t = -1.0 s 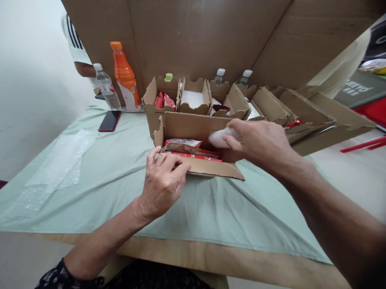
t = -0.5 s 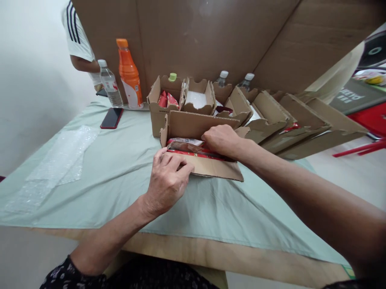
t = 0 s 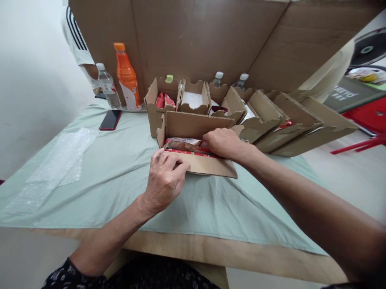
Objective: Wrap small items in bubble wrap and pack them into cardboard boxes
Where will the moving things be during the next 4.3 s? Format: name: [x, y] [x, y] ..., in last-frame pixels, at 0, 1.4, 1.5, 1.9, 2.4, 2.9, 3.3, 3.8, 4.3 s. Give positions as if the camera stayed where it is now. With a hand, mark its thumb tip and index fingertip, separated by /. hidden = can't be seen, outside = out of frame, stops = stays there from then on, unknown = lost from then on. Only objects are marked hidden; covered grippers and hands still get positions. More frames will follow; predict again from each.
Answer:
small bubble-wrapped item: hidden hidden hidden [207, 146] [162, 150] [135, 138] [134, 133] [134, 127] [131, 128]
open cardboard box with snack packets: [197, 147] [200, 142] [199, 143] [196, 150] [149, 163] [118, 154] [121, 147] [123, 142] [121, 144]
left hand: [180, 166]/[187, 168] [173, 145]/[169, 134] [174, 146]/[170, 135] [170, 163]/[164, 148] [132, 195]/[124, 179] [108, 187]/[95, 171] [117, 179]/[98, 167] [126, 179]/[105, 166] [131, 185]/[107, 172]
right hand: [204, 143]/[205, 143] [215, 152]/[216, 142] [214, 153]/[215, 144] [207, 168]/[208, 157] [170, 178]/[169, 150] [141, 163]/[145, 134] [144, 145]/[145, 131] [149, 138]/[149, 126] [147, 142]/[147, 127]

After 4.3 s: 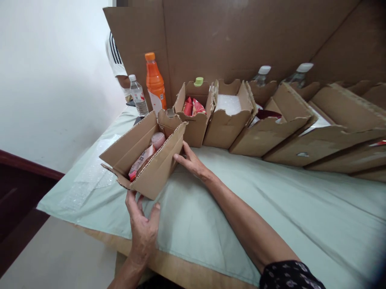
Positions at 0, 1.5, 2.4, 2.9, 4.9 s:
small bubble-wrapped item: [158, 140] [160, 111] [159, 107] [160, 107] hidden
open cardboard box with snack packets: [148, 157] [156, 119] [157, 110] [157, 109] [178, 124]
left hand: [155, 201]/[134, 184] [168, 165]/[157, 145] [150, 132]/[158, 132] [150, 130]/[158, 129] unknown
right hand: [174, 156]/[173, 137] [172, 146]/[172, 144] [174, 148]/[172, 147] [174, 148]/[172, 147] [234, 175]/[230, 175]

